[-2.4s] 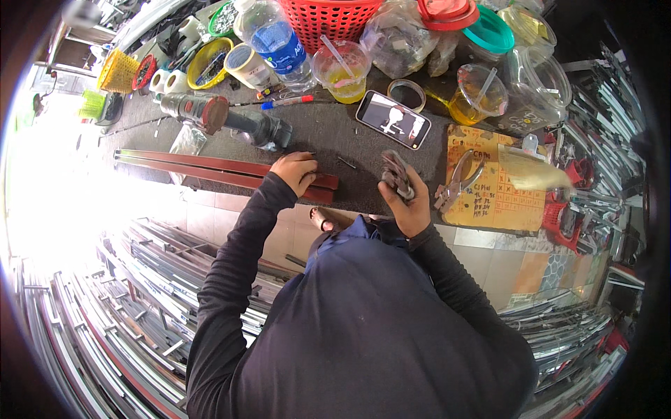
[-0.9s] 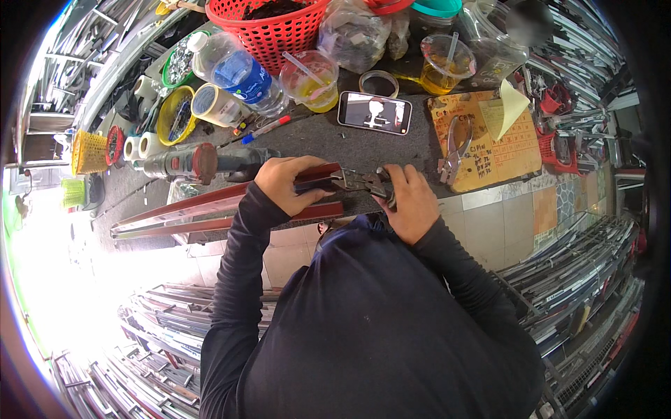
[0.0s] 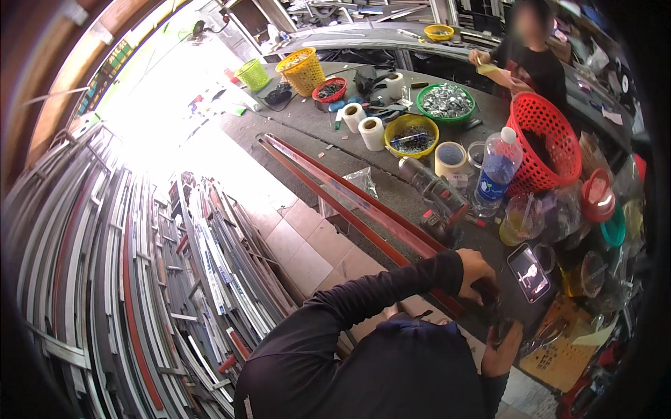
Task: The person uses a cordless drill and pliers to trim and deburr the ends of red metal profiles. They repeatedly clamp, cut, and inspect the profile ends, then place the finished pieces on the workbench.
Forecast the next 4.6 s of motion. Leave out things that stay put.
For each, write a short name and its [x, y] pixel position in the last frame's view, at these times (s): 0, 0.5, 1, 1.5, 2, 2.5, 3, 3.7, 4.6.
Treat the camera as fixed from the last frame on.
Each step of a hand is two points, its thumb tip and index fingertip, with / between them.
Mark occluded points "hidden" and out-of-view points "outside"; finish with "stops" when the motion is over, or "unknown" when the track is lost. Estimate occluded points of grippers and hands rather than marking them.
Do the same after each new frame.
metal cutting pliers: [496, 317] [499, 319] [504, 318] [518, 316] [564, 252] [572, 291] [470, 339] [564, 363] hidden
long red metal profile: [362, 199] [360, 198] [362, 200] [388, 226] [375, 216] [356, 202] [408, 239] stops
yellow paper slip: [491, 71] [491, 71] [491, 71] [491, 71] [559, 203] [555, 236] [505, 282] [532, 294] [585, 384]
left hand: [477, 304]/[490, 286] [475, 305]/[489, 286] [478, 304]/[490, 285] [467, 298]/[478, 281] [457, 301]/[464, 287] [468, 298]/[485, 281] [507, 254]/[519, 268] [545, 284]/[546, 277] [583, 335]/[584, 323]
right hand: [493, 333]/[513, 321] [496, 330]/[515, 320] [498, 331]/[519, 320] [510, 328]/[528, 319] [550, 249]/[557, 232] [561, 290]/[569, 269] [473, 352]/[491, 325] [556, 360]/[556, 355] unknown

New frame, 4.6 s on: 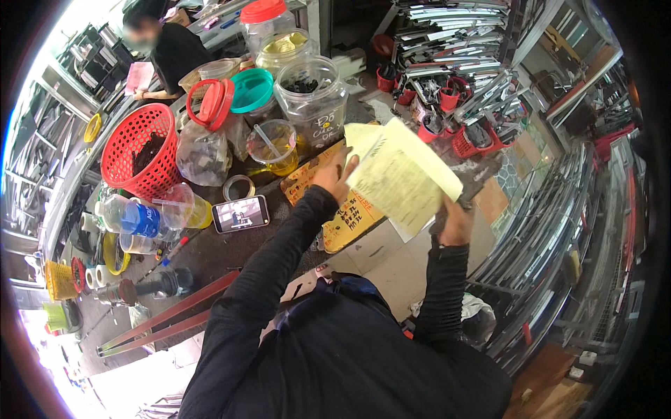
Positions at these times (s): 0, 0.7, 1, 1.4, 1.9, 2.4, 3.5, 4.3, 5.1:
metal cutting pliers: [469, 192] [406, 167] [418, 170] [416, 170] [393, 171] [386, 171] stops
yellow paper slip: [404, 176] [363, 168] [374, 168] [385, 162] [384, 158] [380, 171] [384, 168] stops
left hand: [351, 160]/[345, 152] [373, 241]/[380, 215] [349, 175]/[349, 157] [374, 175]/[373, 155] [387, 180]/[389, 165] [358, 175]/[360, 141] stops
right hand: [440, 190]/[445, 175] [388, 165]/[393, 160] [401, 167]/[407, 163] [401, 169]/[407, 173] [386, 177]/[388, 169] [382, 176]/[390, 170] [381, 184]/[384, 166] [390, 185]/[393, 169] [388, 182]/[386, 165]

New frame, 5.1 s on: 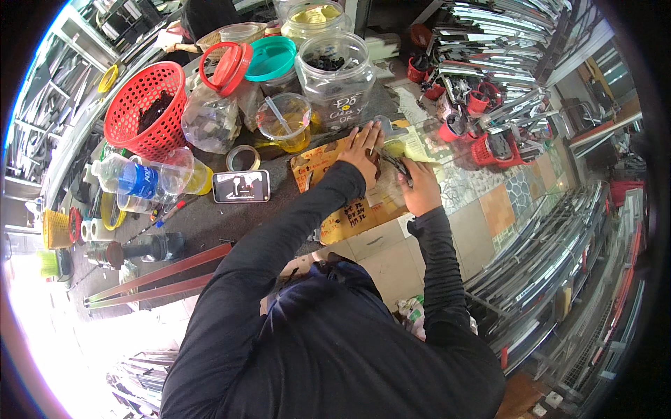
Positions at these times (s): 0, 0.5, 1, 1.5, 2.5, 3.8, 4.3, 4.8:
metal cutting pliers: [398, 167] [392, 162] [394, 161] [395, 159] [398, 157] [403, 157] [402, 156] [399, 144]
left hand: [373, 168]/[380, 132] [372, 164]/[381, 125] [375, 159]/[380, 123] [379, 158]/[381, 123] [373, 153]/[384, 124] [376, 147]/[383, 123] stops
right hand: [400, 179]/[402, 160] [399, 176]/[403, 157] [397, 173]/[404, 156] [397, 172]/[404, 157] [398, 167]/[403, 154] [399, 166]/[406, 150] [398, 164]/[405, 146] [394, 155]/[402, 142]

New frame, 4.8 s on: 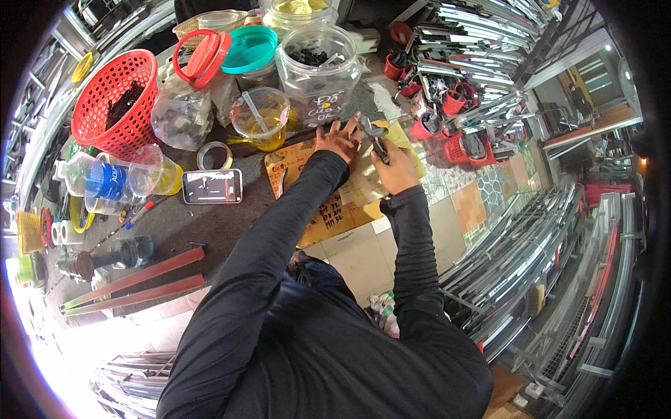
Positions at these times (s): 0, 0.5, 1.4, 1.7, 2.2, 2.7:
metal cutting pliers: [377, 144] [405, 172] [246, 246] [265, 242] [269, 281] [228, 285]
long red metal profile: [131, 280] [131, 280] [112, 288] [115, 287] [117, 299] [117, 302]
yellow paper slip: [382, 168] [378, 162] [335, 183] stops
left hand: [353, 144]/[359, 127] [358, 178]/[361, 155] [205, 257]/[196, 239] [208, 257]/[200, 242] [200, 292]/[189, 266] [192, 299]/[178, 272]
right hand: [372, 155]/[380, 142] [394, 171]/[388, 166] [248, 257]/[258, 241] [263, 247]/[264, 255] [254, 294]/[255, 276] [247, 299]/[241, 275]

